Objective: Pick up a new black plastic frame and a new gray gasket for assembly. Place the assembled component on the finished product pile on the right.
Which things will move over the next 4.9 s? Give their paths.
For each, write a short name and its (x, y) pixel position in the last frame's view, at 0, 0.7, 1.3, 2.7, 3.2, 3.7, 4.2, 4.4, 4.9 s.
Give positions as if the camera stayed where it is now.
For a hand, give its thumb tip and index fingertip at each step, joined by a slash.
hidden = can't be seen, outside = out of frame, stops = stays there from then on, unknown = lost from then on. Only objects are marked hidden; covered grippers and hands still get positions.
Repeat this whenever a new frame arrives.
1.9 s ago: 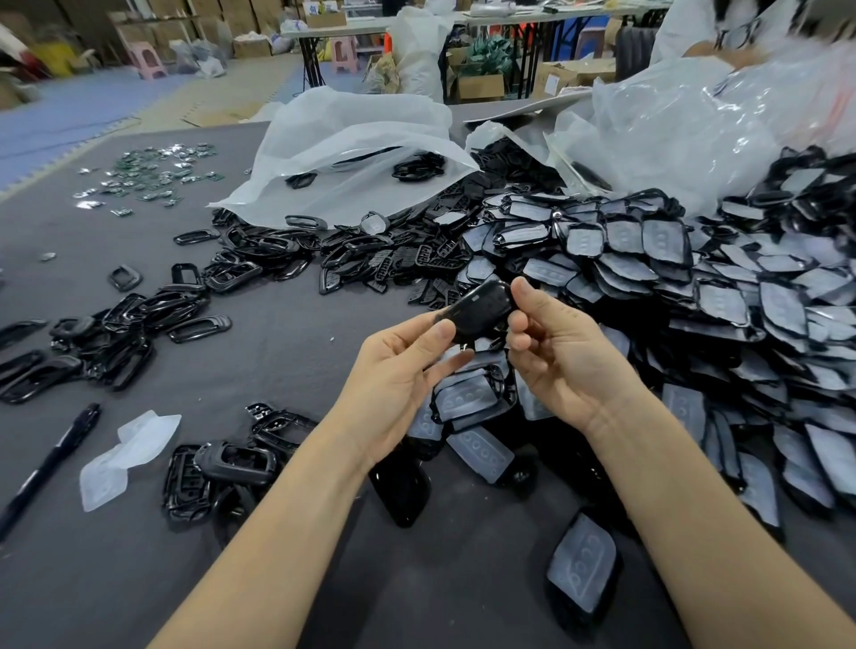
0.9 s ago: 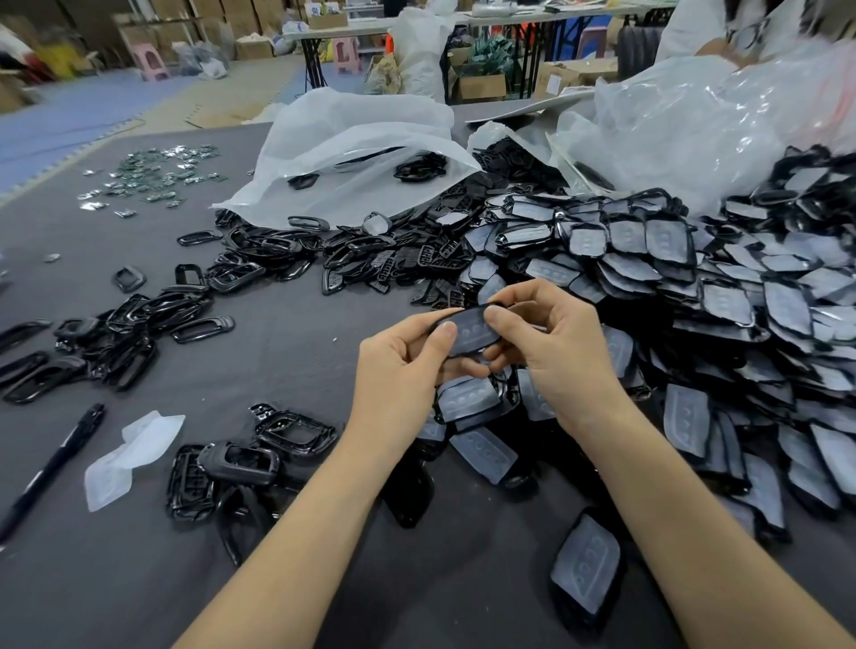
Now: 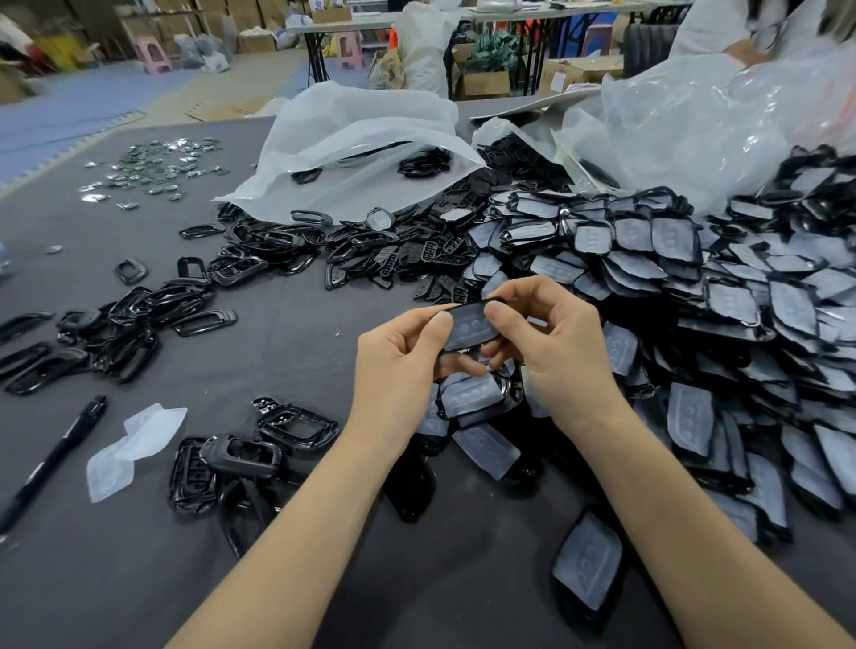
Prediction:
black key fob shell with gray cover: (468, 327) (469, 324) (477, 320) (647, 211) (702, 356) (636, 352) (644, 354) stops
black plastic button insert: hidden hidden hidden hidden hidden hidden (402, 352) (396, 341) (405, 313)
left hand: (444, 317)/(468, 317) (454, 320)/(469, 308) (467, 325)/(474, 296) (405, 318)/(433, 295) (417, 324)/(447, 305) (414, 328)/(442, 310) (402, 354)/(407, 318) (398, 343)/(405, 317) (393, 337)/(417, 286)
right hand: (485, 307)/(492, 305) (489, 304)/(495, 303) (495, 302)/(501, 300) (684, 195)/(689, 186) (736, 338)/(732, 333) (676, 346)/(687, 360) (504, 273)/(518, 287) (477, 305)/(490, 321) (466, 320)/(461, 316)

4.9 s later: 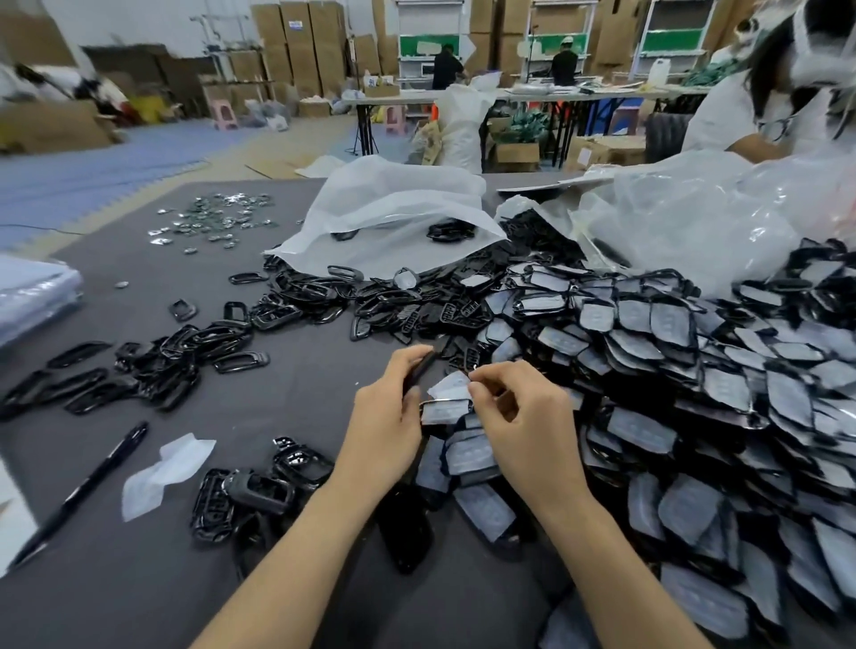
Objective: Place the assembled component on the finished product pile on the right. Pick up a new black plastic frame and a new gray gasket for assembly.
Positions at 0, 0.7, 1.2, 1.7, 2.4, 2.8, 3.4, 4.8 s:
black plastic button insert: (419, 371) hidden hidden (473, 390) (475, 361) (479, 377) (482, 376) (488, 374)
glossy black plastic frame: hidden (374, 319) (364, 329) (472, 389) (436, 377) (434, 369) (448, 372) (458, 378)
left hand: (407, 391)/(432, 347) (374, 326)/(385, 311) (389, 314)/(378, 317) (457, 362)/(480, 366) (421, 370)/(437, 355) (419, 369)/(430, 351) (425, 367)/(444, 348) (444, 387)/(455, 353)
right hand: (473, 383)/(469, 379) (476, 382)/(469, 382) (472, 388)/(461, 389) (486, 373)/(476, 367) (506, 364)/(503, 374) (493, 379)/(490, 371) (490, 374)/(489, 369) (499, 381)/(496, 369)

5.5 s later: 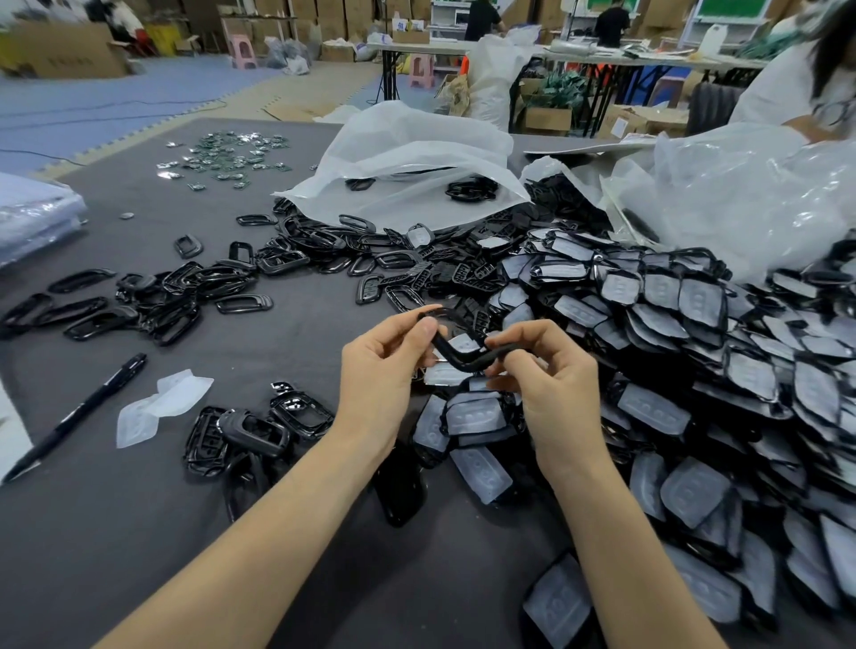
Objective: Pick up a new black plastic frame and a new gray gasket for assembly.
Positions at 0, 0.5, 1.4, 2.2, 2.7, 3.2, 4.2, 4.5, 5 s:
black plastic button insert: (491, 357) (462, 372) (463, 364) (484, 343) (477, 348) (464, 361) (335, 312) (364, 320) (428, 341)
glossy black plastic frame: (457, 340) (455, 366) (462, 368) (484, 343) (477, 348) (464, 361) (335, 312) (364, 320) (428, 341)
translucent gray gasket: hidden hidden hidden hidden hidden hidden (452, 352) (447, 301) (526, 327)
left hand: (434, 320)/(444, 309) (454, 340)/(470, 323) (460, 342)/(482, 328) (481, 362)/(483, 323) (469, 355)/(480, 334) (471, 364)/(481, 332) (329, 306)/(327, 282) (360, 313)/(361, 284) (428, 330)/(437, 298)
right hand: (502, 358)/(492, 345) (468, 371)/(465, 360) (465, 363)/(475, 367) (502, 338)/(524, 332) (494, 340)/(497, 328) (490, 350)/(481, 337) (458, 337)/(445, 340) (463, 295)/(456, 295) (522, 322)/(524, 323)

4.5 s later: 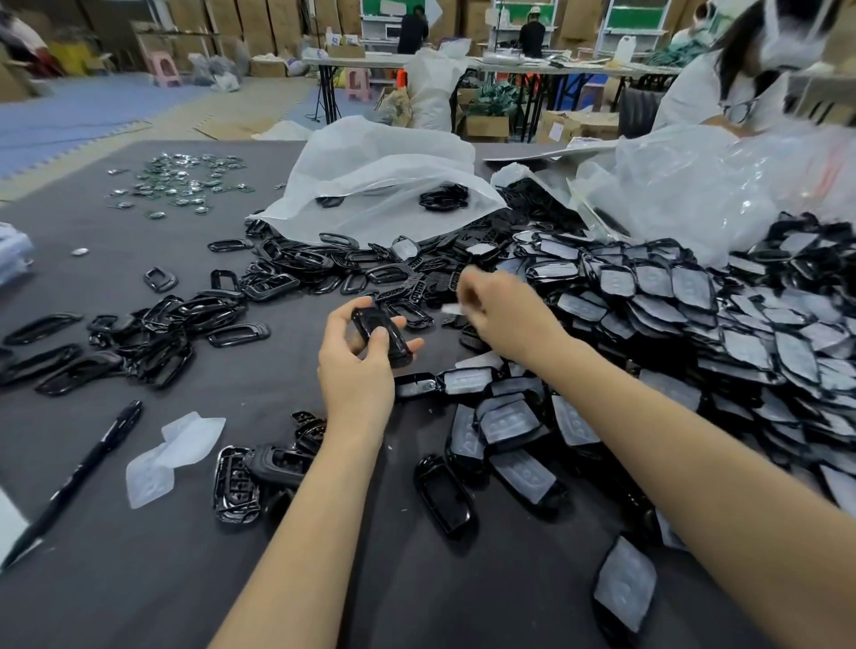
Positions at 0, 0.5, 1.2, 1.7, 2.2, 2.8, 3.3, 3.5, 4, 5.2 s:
black plastic button insert: (381, 336) (452, 350) (472, 358) (474, 354) (479, 348) (493, 357) hidden hidden hidden hidden
glossy black plastic frame: (381, 336) (452, 350) (472, 358) (474, 354) (479, 348) (493, 357) (506, 366) (510, 375) (504, 379) (503, 370)
translucent gray gasket: (455, 309) (547, 326) (538, 345) (513, 329) (498, 372) (509, 373) (514, 372) (514, 378) (505, 378) (503, 370)
left hand: (375, 330)/(375, 300) (450, 339)/(457, 307) (469, 350)/(474, 307) (472, 346)/(469, 330) (495, 354)/(488, 337) (500, 366)/(514, 345) (510, 372)/(519, 349) (512, 373)/(519, 351) (493, 365)/(513, 350) (484, 341)/(493, 381)
right hand: (470, 302)/(463, 302) (540, 321)/(546, 322) (540, 330)/(550, 318) (533, 328)/(533, 327) (509, 354)/(509, 346) (508, 350)/(512, 345) (512, 350)/(531, 353) (517, 358)/(528, 342) (513, 358)/(515, 345) (518, 341)/(520, 346)

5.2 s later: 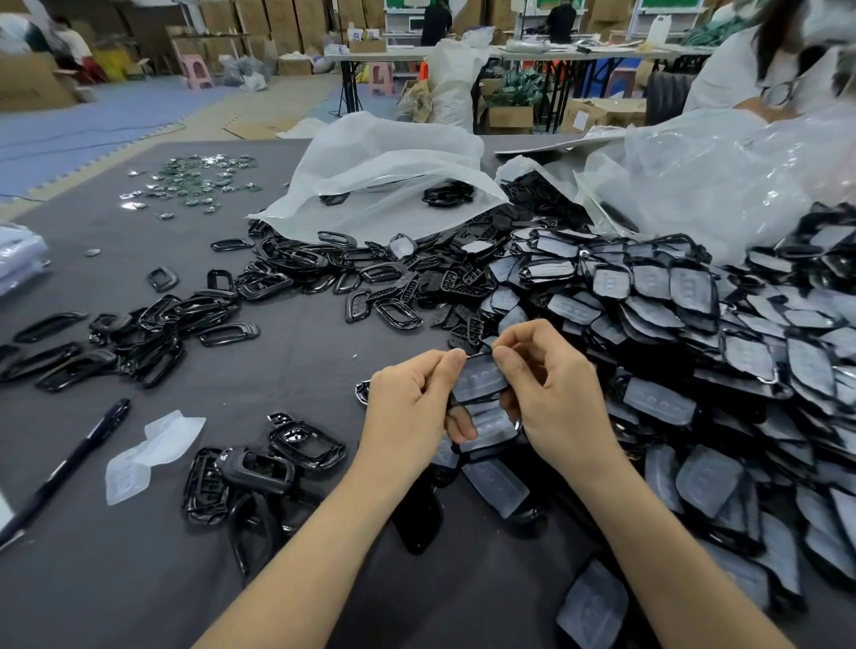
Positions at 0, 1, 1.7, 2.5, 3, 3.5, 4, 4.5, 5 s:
glossy black plastic frame: (477, 377) (487, 374) (495, 362) (492, 360) (488, 357) (477, 374) (489, 381) stops
left hand: (458, 347)/(468, 389) (490, 383)/(505, 355) (470, 357)/(506, 351) (467, 356)/(496, 345) (475, 362)/(493, 342) (469, 371)/(476, 331) (479, 377)/(490, 352) stops
right hand: (494, 347)/(493, 353) (510, 342)/(502, 354) (521, 334)/(505, 352) (507, 355)/(514, 359) (517, 334)/(503, 347) (495, 364)/(495, 354) stops

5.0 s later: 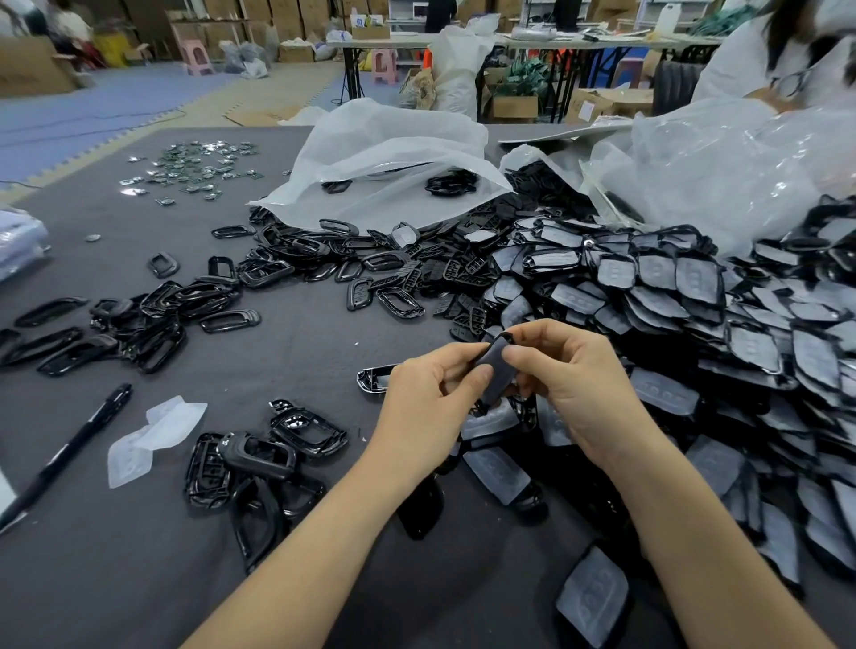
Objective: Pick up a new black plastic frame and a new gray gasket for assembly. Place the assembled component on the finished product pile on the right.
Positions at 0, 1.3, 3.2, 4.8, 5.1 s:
right hand: (500, 351)/(499, 345) (502, 330)/(495, 352) unknown

